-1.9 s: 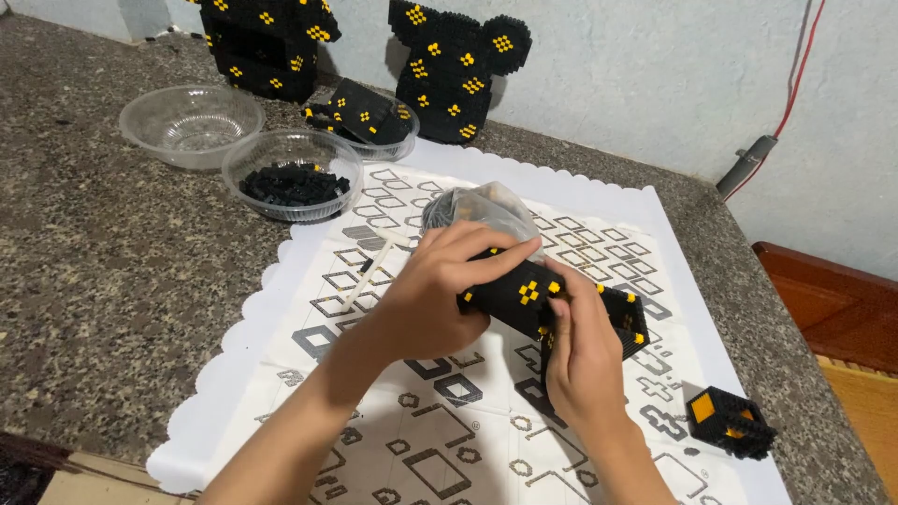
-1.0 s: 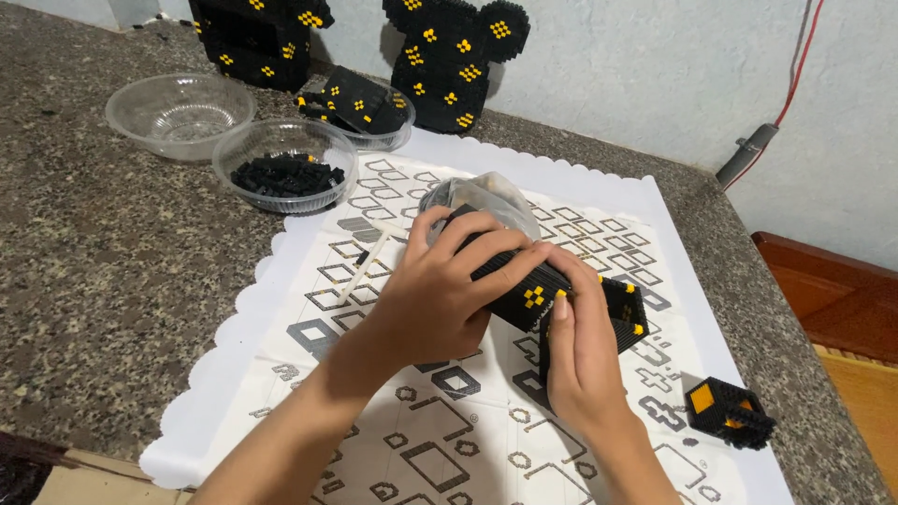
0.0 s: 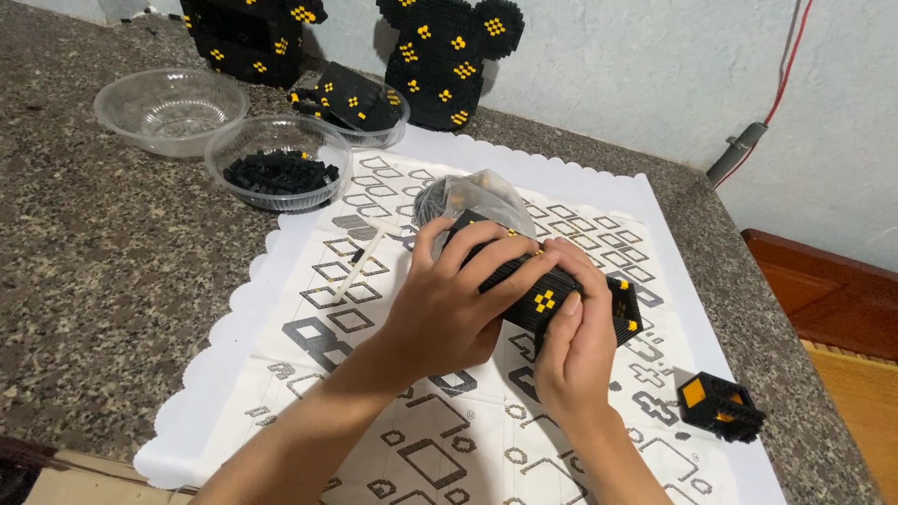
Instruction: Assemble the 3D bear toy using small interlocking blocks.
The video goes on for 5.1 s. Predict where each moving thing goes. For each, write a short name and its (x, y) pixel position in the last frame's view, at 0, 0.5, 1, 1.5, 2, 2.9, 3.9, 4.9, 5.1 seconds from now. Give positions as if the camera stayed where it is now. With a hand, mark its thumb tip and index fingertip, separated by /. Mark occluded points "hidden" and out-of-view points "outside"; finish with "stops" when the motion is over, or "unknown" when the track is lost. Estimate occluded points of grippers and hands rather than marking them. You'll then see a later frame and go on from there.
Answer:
black and yellow block bear leg: (522, 281) (507, 291) (503, 302) (504, 318) (489, 318) (491, 347) (490, 348) (491, 357) (492, 356)
left hand: (501, 294)/(553, 254) (497, 325)/(513, 252) (511, 352)/(536, 258) (502, 291)/(531, 274) (493, 278)/(508, 265) (501, 271)/(506, 269) (488, 288)/(493, 271) (493, 278)/(499, 279) (496, 279)/(500, 275)
right hand: (575, 297)/(556, 256) (560, 294)/(553, 255) (532, 293)/(535, 269) (522, 301)/(529, 278) (525, 294)/(511, 272) (516, 282)/(493, 273) (514, 277)/(507, 266) (512, 277)/(488, 274) (515, 272)/(499, 261)

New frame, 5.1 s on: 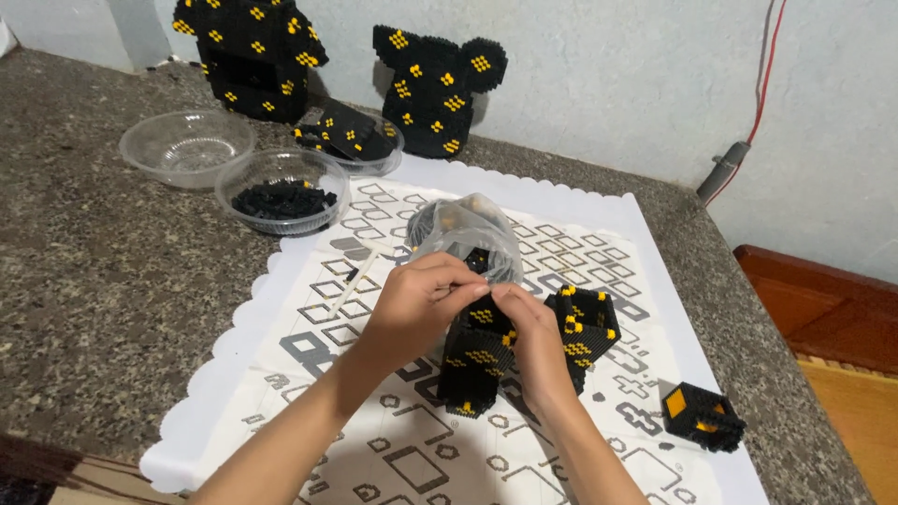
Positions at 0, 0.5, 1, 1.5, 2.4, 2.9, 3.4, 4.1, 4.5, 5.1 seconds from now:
clear plastic bag of blocks: (467, 238) (463, 241) (465, 250) (444, 256) stops
thin white plastic tool: (352, 283) hidden hidden hidden hidden hidden hidden (348, 266) (324, 271) (324, 271)
tiny black block: hidden hidden hidden hidden hidden hidden hidden (499, 271) (493, 276) (482, 291)
left hand: (482, 287)/(486, 284) (464, 290)/(456, 296) (473, 291)/(454, 300) (468, 236)/(475, 221) (477, 278)/(488, 262) (478, 276)/(486, 263) (478, 282)/(475, 254) (353, 263)/(361, 257) (482, 281)/(485, 263) (476, 294)/(483, 262)
right hand: (496, 279)/(486, 272) (498, 299)/(475, 309) (497, 306)/(492, 325) (544, 284)/(475, 295) (489, 313)/(485, 279) (475, 289)/(477, 261) (474, 297)/(476, 260) (484, 281)/(490, 262) (484, 288)/(495, 274) (465, 307)/(488, 261)

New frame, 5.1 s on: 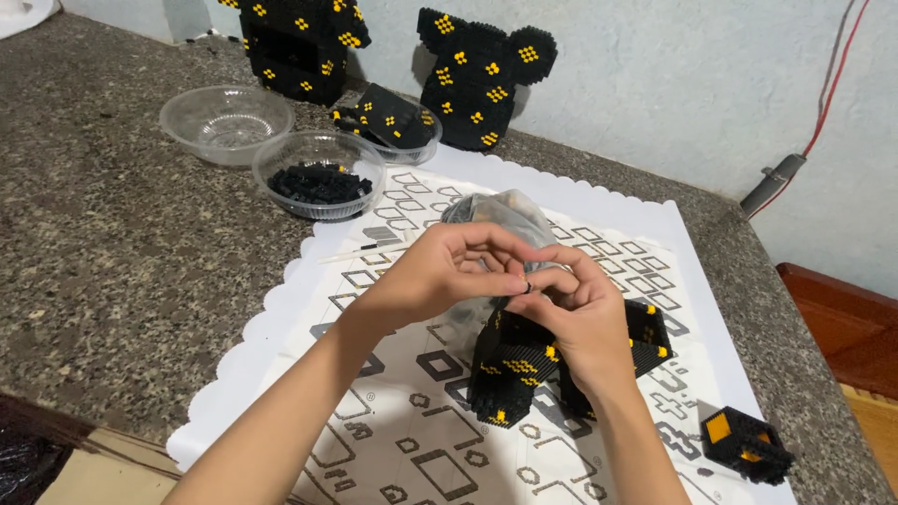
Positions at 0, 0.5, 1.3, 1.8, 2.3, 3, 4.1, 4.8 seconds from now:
black and yellow block bear leg: (512, 365) (512, 365) (512, 365) (512, 365) (512, 365) (517, 364) (534, 365) (534, 367)
clear plastic bag of blocks: (497, 247) (497, 247) (497, 247) (497, 247) (497, 247) (501, 247) (526, 251) (524, 247)
tiny black block: (528, 286) (533, 264) (536, 264) (537, 264) hidden hidden hidden hidden
left hand: (525, 289)/(533, 255) (531, 265)/(535, 248) (538, 268)/(539, 258) (532, 246)/(543, 233) (493, 259)/(493, 255) (496, 294)/(495, 295) (464, 236)/(468, 232) (498, 271)/(503, 271)
right hand: (507, 301)/(533, 256) (530, 282)/(545, 247) (541, 276)/(541, 251) (545, 278)/(561, 236) (573, 261)/(538, 244) (526, 282)/(507, 276) (567, 264)/(510, 279) (579, 264)/(514, 283)

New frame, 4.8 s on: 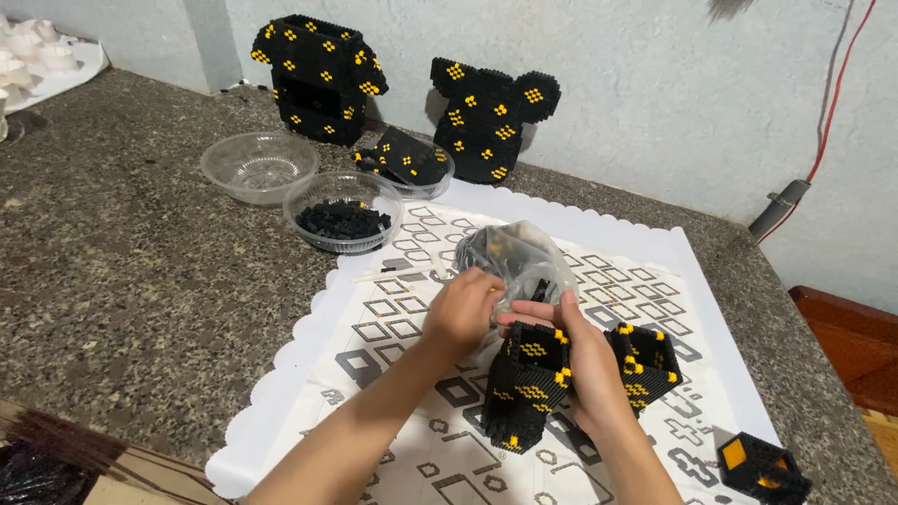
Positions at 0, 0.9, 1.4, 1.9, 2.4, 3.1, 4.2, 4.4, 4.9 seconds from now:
tiny yellow block: hidden (466, 277) (465, 277) (464, 276) (464, 277) hidden hidden hidden (539, 330)
left hand: (498, 296)/(503, 296) (438, 311)/(448, 301) (436, 305)/(452, 288) (435, 307)/(454, 285) (439, 305)/(452, 289) (540, 320)/(562, 313) (539, 332)/(541, 331) (534, 330)/(540, 323) (527, 325)/(539, 328)
right hand: (568, 288)/(509, 307) (579, 289)/(516, 327) (581, 288)/(517, 325) (580, 288)/(514, 326) (576, 287)/(515, 327) (595, 291)/(536, 306) (595, 292)/(530, 334) (601, 293)/(543, 330) (599, 292)/(531, 318)

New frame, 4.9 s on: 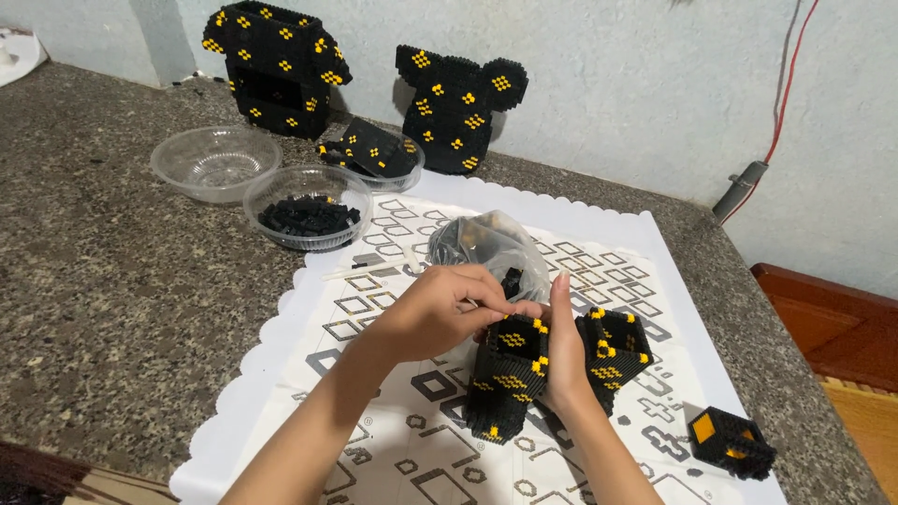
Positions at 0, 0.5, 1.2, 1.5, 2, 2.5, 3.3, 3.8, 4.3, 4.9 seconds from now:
black and yellow block bear leg: (507, 379) (507, 377) (502, 377) (503, 379) (503, 382) (503, 382) (492, 362) (475, 367) (436, 360) (433, 367)
clear plastic bag of blocks: (487, 258) (487, 258) (482, 261) (468, 266) (461, 272) (460, 272) (456, 264) stops
left hand: (498, 312)/(510, 314) (496, 312)/(506, 317) (455, 316)/(485, 286) (458, 299)/(467, 242) (442, 295)/(469, 267) (428, 304)/(455, 292) (476, 270)/(476, 268) (479, 276)/(490, 268) (464, 262)/(479, 258) (487, 290)/(497, 281)
right hand: (566, 275)/(502, 305) (561, 273)/(490, 310) (558, 274)/(491, 325) (557, 277)/(490, 328) (554, 276)/(492, 331) (554, 275)/(488, 329) (589, 290)/(480, 310) (488, 401)/(467, 310) (442, 401)/(456, 293) (479, 362)/(475, 356)

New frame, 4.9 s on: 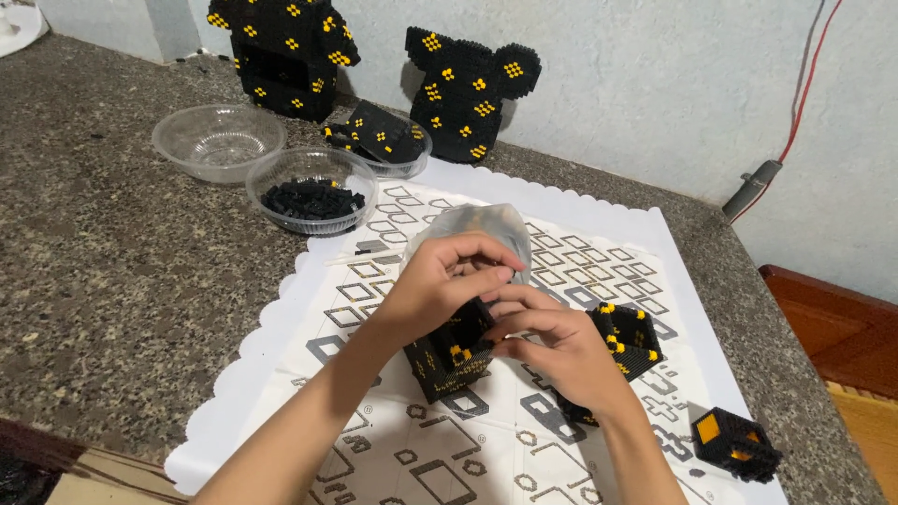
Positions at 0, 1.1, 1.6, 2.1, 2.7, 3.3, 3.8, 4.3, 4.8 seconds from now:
black and yellow block bear leg: (449, 351) (501, 282) (504, 280) stops
left hand: (507, 276)/(518, 267) (499, 292)/(512, 298) (514, 309)/(530, 300) (515, 306)/(519, 298) (516, 305)/(519, 300) (514, 299)/(514, 299) (508, 296)/(507, 298) stops
right hand: (495, 348)/(492, 342) (501, 313)/(538, 255) (508, 309)/(541, 255) (511, 310)/(544, 254) (509, 308)/(545, 254) (510, 308)/(547, 253) (506, 306)/(546, 252) (508, 309)/(545, 251) (496, 307)/(540, 253)

